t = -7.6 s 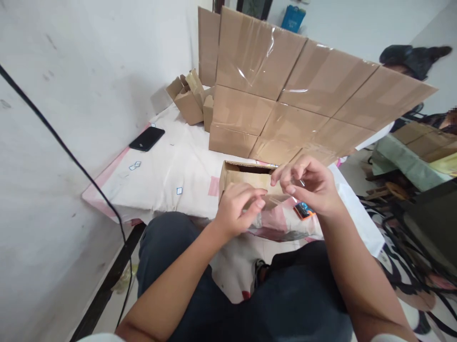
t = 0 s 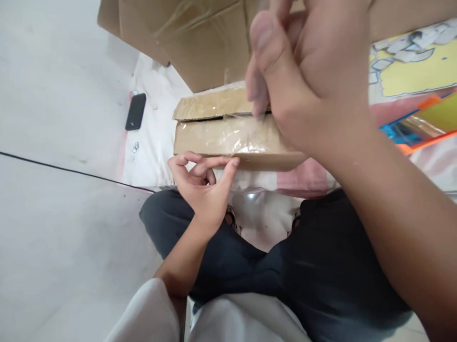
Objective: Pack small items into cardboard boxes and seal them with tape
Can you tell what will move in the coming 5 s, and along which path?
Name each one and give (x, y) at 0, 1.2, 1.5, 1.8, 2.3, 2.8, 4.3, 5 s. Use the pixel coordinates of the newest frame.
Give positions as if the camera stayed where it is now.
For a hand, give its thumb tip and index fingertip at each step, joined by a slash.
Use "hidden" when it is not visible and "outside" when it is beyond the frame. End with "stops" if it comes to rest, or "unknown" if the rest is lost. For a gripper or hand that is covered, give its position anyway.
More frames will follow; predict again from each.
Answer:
small cardboard box with taped flaps: (232, 131) (228, 132) (233, 135) (226, 143) (227, 146) (230, 138) (236, 122) (235, 111)
strip of clear tape: (246, 119) (232, 103) (232, 88) (231, 80) (233, 66) (240, 76) (143, 74) (214, 50)
left hand: (237, 158)/(208, 160) (228, 160)/(213, 156) (229, 158)/(216, 154) (229, 155)/(216, 151) (224, 145)/(206, 139) (235, 151)/(202, 118) (229, 143)/(207, 127) (223, 135)/(205, 129)

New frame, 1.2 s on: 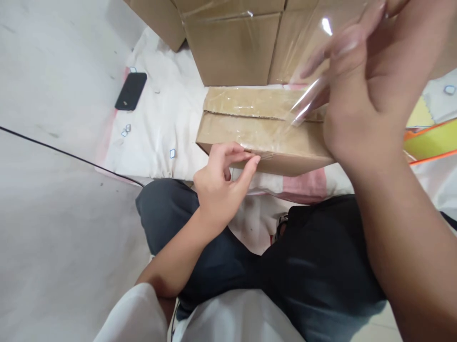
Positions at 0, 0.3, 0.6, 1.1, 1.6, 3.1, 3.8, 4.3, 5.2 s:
small cardboard box with taped flaps: (264, 131) (266, 135) (265, 141) (257, 144) (262, 137) (267, 123) (269, 113) (275, 113) (276, 121)
strip of clear tape: (289, 105) (294, 91) (294, 83) (294, 71) (301, 82) (265, 55) (280, 51) (269, 106) (261, 117)
left hand: (257, 158)/(243, 152) (257, 156)/(244, 151) (255, 154)/(242, 147) (250, 143)/(229, 134) (255, 151)/(231, 112) (254, 142)/(230, 123) (250, 134)/(232, 124) (268, 147)/(240, 96) (261, 151)/(243, 103)
right hand: (346, 24)/outside (362, 19)/(348, 48) (369, 19)/(345, 48) (361, 30)/(335, 18) (356, 5)/(343, 21) unknown

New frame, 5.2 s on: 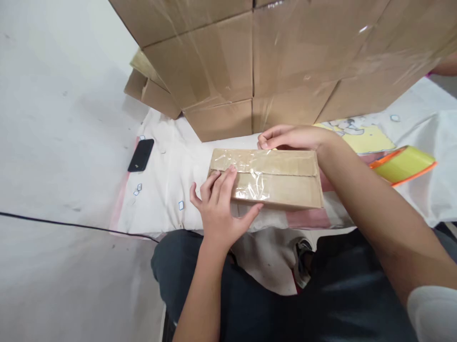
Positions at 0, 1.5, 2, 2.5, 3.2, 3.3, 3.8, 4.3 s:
small cardboard box with taped flaps: (266, 178) (266, 183) (269, 188) (272, 187) (269, 196) (268, 197) (262, 194) (260, 193)
strip of clear tape: (253, 174) hidden (257, 187) (264, 187) (270, 196) (270, 199) (264, 192) (264, 181)
left hand: (260, 201)/(238, 171) (256, 201)/(241, 175) (255, 203)/(239, 175) (258, 204)/(238, 175) (249, 214)/(267, 191) (248, 214)/(270, 193) (248, 207)/(259, 192) (245, 206)/(264, 190)

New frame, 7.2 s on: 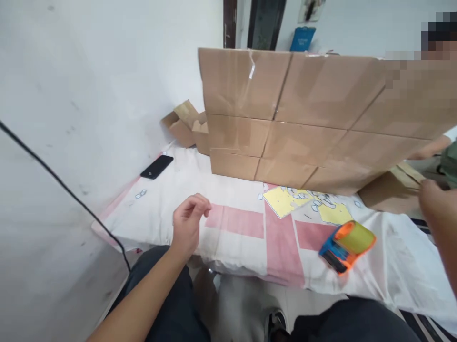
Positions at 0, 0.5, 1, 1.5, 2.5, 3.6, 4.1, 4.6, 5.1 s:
open cardboard box with notched flaps: (181, 125) (181, 125) (181, 125) (181, 125) (155, 121) (223, 183) (226, 186) (228, 188) (231, 190)
open cardboard box with notched flaps: (202, 135) (202, 135) (199, 126) (206, 128) stops
white and brown snack pouch: hidden hidden hidden (189, 127) (189, 127) (189, 127) (189, 129) (189, 132) (135, 131)
left hand: (202, 200)/(204, 213) (191, 150)/(190, 147) unknown

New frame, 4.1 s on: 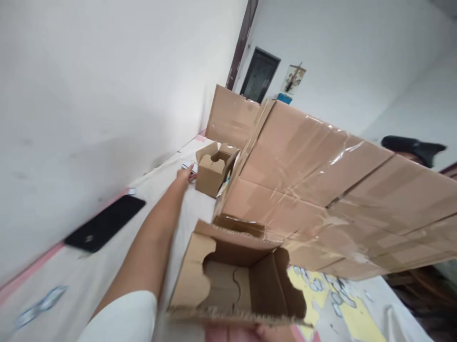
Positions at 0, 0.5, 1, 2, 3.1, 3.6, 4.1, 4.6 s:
open cardboard box with notched flaps: (229, 265) (229, 270) (238, 274) (259, 328) (265, 323) outside (285, 335) (280, 316)
white and brown snack pouch: (183, 165) (181, 166) (77, 247) hidden outside outside outside outside

